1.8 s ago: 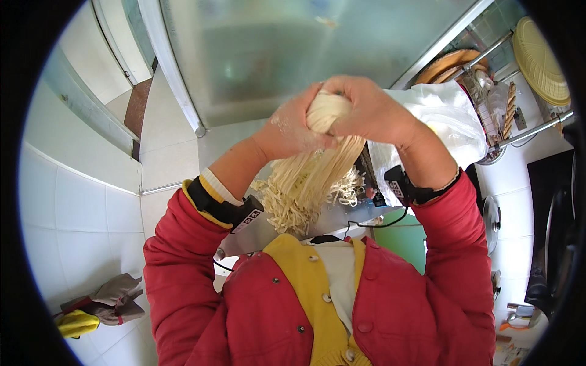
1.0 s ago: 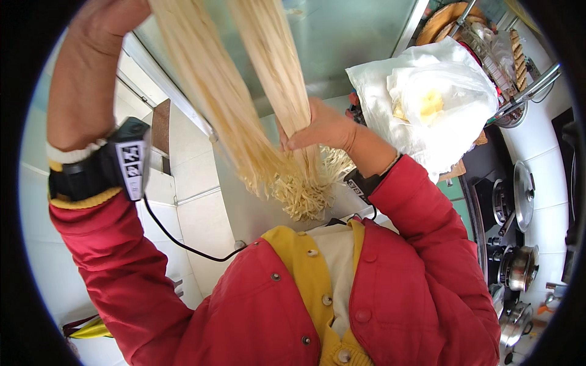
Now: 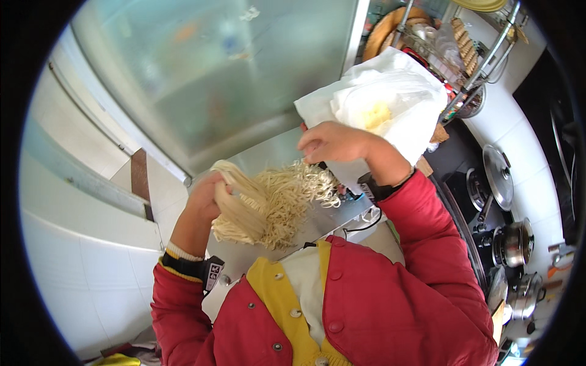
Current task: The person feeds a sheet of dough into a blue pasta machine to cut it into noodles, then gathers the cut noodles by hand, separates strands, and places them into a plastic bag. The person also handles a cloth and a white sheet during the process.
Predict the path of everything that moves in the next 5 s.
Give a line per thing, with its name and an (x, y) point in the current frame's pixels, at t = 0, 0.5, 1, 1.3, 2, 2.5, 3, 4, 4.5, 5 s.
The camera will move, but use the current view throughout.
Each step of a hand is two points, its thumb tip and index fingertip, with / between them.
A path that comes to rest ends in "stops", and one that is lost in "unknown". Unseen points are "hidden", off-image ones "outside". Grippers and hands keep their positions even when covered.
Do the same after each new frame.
bundle of long cut noodles: (245, 203) (244, 207) (259, 207) (261, 206) (251, 205) (257, 205) (258, 205) (251, 198) (259, 204) (251, 202)
left hand: (220, 170)/(226, 170) (219, 187)/(232, 188) (236, 195)/(257, 184) (233, 194)/(262, 182) (233, 197)/(259, 184) (234, 196)/(262, 184) (234, 197)/(261, 184) (241, 224)/(241, 212) (235, 228)/(238, 215) (245, 213)/(244, 201)
right hand: (312, 159)/(305, 148) (377, 113)/(381, 111) (379, 112)/(376, 109) (372, 107)/(365, 102) (262, 203)/(265, 195) (261, 199)/(263, 200) (264, 188)/(266, 186) (272, 162)/(269, 166) (274, 161)/(273, 171) (251, 165)/(254, 178)

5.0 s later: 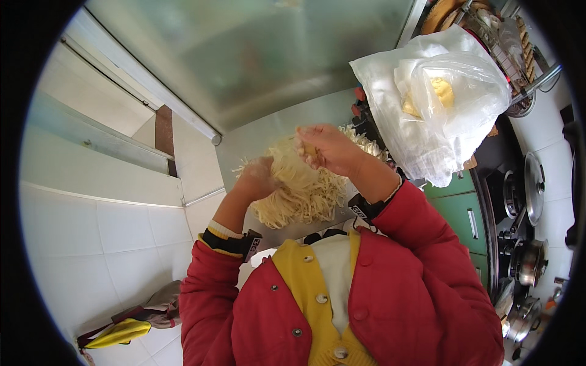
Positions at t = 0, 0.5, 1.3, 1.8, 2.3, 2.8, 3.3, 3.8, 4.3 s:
bundle of long cut noodles: (288, 169) (282, 165) (265, 134) (276, 162) (276, 162) (277, 165) (285, 171) (290, 167) (278, 157)
left hand: (281, 182)/(280, 167) (278, 159)/(283, 145) (229, 110)/(242, 77) (254, 150)/(258, 124) (263, 149)/(263, 126) (277, 149)/(276, 129) (272, 155)/(273, 146) (280, 154)/(278, 145) (260, 122)/(280, 112)
right hand: (296, 130)/(298, 145) (276, 132)/(278, 142) (308, 124)/(304, 122) (292, 133)/(284, 125) (276, 161)/(272, 141) (270, 174)/(252, 112) (283, 165)/(286, 159) (299, 174)/(301, 169) (268, 142)/(268, 126)

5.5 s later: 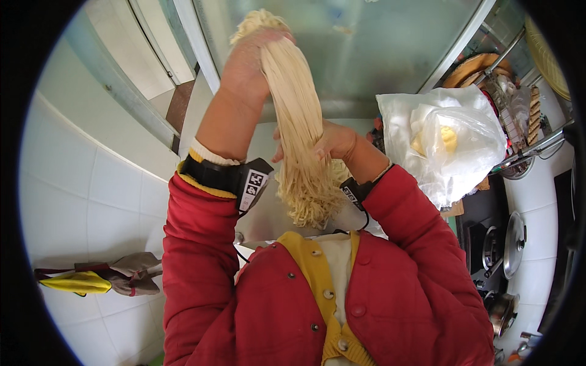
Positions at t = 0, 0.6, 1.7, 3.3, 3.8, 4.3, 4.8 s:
bundle of long cut noodles: (295, 110) (310, 125) (351, 94) (323, 178) (324, 186) (339, 175) (349, 158)
left hand: (276, 32)/(282, 27) (283, 92)/(290, 89) (297, 189)/(305, 178) (308, 165)/(308, 161) (309, 172)/(306, 166) (277, 160)/(280, 161) (301, 80)/(303, 82)
right hand: (317, 160)/(272, 132) (327, 136)/(291, 125) (414, 25)/outside (346, 168)/(318, 162) (336, 179)/(311, 170) (350, 172)/(328, 157) (371, 137)/(349, 120)

